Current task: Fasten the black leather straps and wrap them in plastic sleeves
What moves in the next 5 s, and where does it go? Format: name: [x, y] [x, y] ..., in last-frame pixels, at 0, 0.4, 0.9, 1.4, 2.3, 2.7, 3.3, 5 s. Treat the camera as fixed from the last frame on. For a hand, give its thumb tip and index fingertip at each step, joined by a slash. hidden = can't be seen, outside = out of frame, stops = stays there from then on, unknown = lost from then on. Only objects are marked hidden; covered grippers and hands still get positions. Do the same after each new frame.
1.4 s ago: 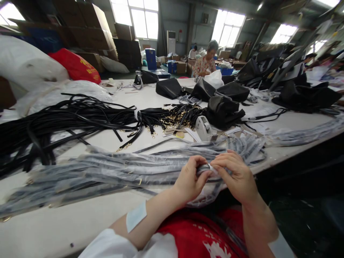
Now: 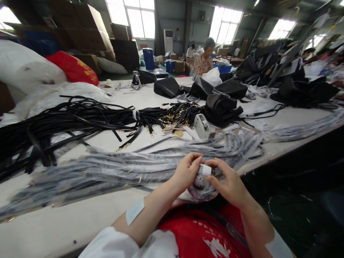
black strap in plastic sleeve: [204, 182] [205, 186] [198, 182] [215, 174] [237, 111] hidden hidden hidden
left hand: [204, 158]/[204, 158] [202, 159]/[205, 158] [202, 164]/[201, 159] [183, 156]/[184, 162] [182, 161]/[185, 164] unknown
right hand: [207, 174]/[206, 166] [207, 168]/[205, 177] [201, 178]/[197, 171] [222, 172]/[218, 165] [239, 106]/[240, 107] unknown

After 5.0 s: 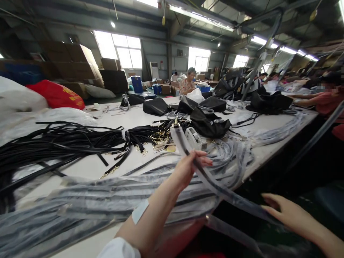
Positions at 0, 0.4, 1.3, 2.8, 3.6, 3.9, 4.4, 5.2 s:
black strap in plastic sleeve: [216, 189] [221, 190] [226, 194] [247, 189] [225, 191] [228, 201] [204, 181] [209, 179]
left hand: [197, 149]/[207, 155] [219, 170]/[227, 173] [195, 161]/[202, 181] [229, 193]/[222, 199] [220, 181]/[214, 185] [232, 183]/[235, 213] [206, 164]/[201, 166] [201, 153]/[217, 163]
right hand: [259, 205]/[260, 204] [221, 199]/[212, 198] [249, 210]/[249, 215] [263, 186]/[259, 197] unknown

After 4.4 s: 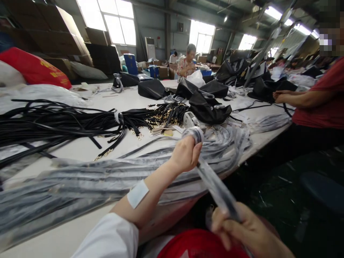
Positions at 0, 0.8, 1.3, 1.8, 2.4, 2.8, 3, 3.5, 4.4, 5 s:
black strap in plastic sleeve: [203, 163] [208, 162] [229, 173] [237, 169] [222, 168] [218, 171] [212, 163] [182, 144] hidden hidden
brown cardboard strip: hidden hidden hidden hidden hidden hidden hidden hidden [162, 127] [192, 157]
left hand: [206, 146]/[200, 149] [202, 134]/[219, 145] [240, 190]/[222, 175] [231, 171]/[228, 190] [215, 150]/[228, 166] [221, 158]/[223, 158] [211, 144]/[214, 148] [181, 137]/[186, 141] [177, 163]/[174, 169] [170, 148]/[169, 154]
right hand: [223, 217]/[214, 225] [203, 192]/[200, 186] [268, 191]/[247, 191] [275, 179]/[267, 159] [225, 178]/[213, 186] [218, 173]/[215, 175] [213, 164]/[210, 163] [181, 128]/[176, 136] [164, 123]/[163, 125] [201, 152]/[193, 151]

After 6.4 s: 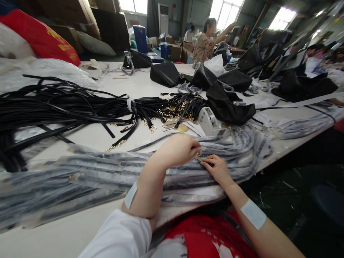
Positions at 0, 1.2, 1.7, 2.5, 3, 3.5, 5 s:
black strap in plastic sleeve: [197, 154] [197, 156] [198, 154] [201, 145] [200, 144] [200, 141] [212, 156]
brown cardboard strip: hidden hidden hidden [186, 176] [187, 175] [202, 180] [202, 180]
white paper strip: hidden hidden hidden hidden [190, 168] [229, 148] [222, 143]
left hand: [199, 149]/[197, 152] [200, 150]/[197, 155] [200, 148]/[198, 152] [202, 140]/[204, 141] [202, 140]/[204, 140] [201, 122]/[204, 122] [218, 142]/[221, 142]
right hand: [202, 162]/[201, 161] [202, 161]/[201, 162] [206, 157]/[203, 159] [195, 179]/[193, 179] [197, 176]/[194, 178] [237, 160]/[236, 160] [235, 160]/[229, 163]

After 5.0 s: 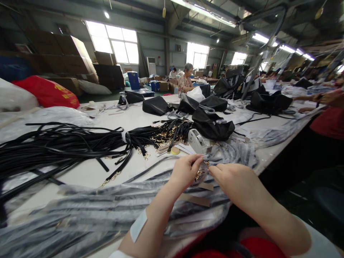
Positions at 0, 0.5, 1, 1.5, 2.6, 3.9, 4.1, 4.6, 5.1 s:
black strap in plastic sleeve: [200, 173] [199, 171] [215, 186] [214, 172] [212, 177] [196, 167] [196, 167] [203, 167] [205, 176]
white paper strip: [205, 160] [205, 160] [218, 167] [219, 166] [213, 174] [198, 160] [198, 159] [206, 162] [207, 166]
left hand: [202, 159]/[206, 158] [202, 155]/[205, 158] [218, 172]/[215, 183] [217, 170]/[218, 176] [217, 182]/[212, 171] [201, 155]/[201, 154] [200, 153]/[201, 153] [207, 159]/[206, 155] [210, 162]/[211, 160]
right hand: [218, 173]/[214, 177] [210, 164]/[209, 166] [209, 170]/[210, 175] [212, 157]/[214, 165] [213, 170]/[215, 175] [205, 142]/[205, 141] [210, 145]/[210, 146] [217, 155]/[213, 158] [217, 161]/[209, 164]

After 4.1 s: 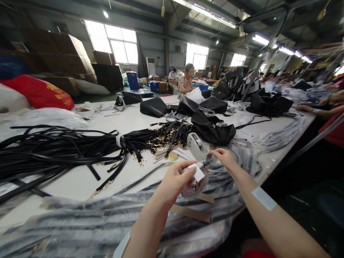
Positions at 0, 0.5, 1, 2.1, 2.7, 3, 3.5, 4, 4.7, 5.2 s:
black strap in plastic sleeve: [195, 182] [203, 181] [205, 193] [204, 181] [205, 190] [204, 193] [206, 187] [206, 190] [209, 184] [206, 187]
white paper strip: [197, 173] [206, 175] [207, 181] [203, 171] [207, 176] [207, 176] [208, 178] [207, 177] [205, 175] [201, 172]
left hand: [200, 167]/[201, 164] [208, 172]/[206, 166] [211, 176]/[212, 172] [209, 180]/[215, 180] [209, 183]/[210, 168] [207, 182]/[209, 168] [209, 184]/[211, 169] [207, 178]/[210, 167] [218, 188]/[220, 182] [210, 184]/[213, 183]
right hand: [210, 151]/[210, 152] [219, 169]/[214, 171] [220, 178]/[210, 180] [234, 172]/[220, 176] [222, 184]/[214, 185] [217, 184]/[213, 189] [219, 185]/[215, 188] [224, 191]/[220, 192] [232, 179]/[225, 186] [226, 184]/[213, 182]

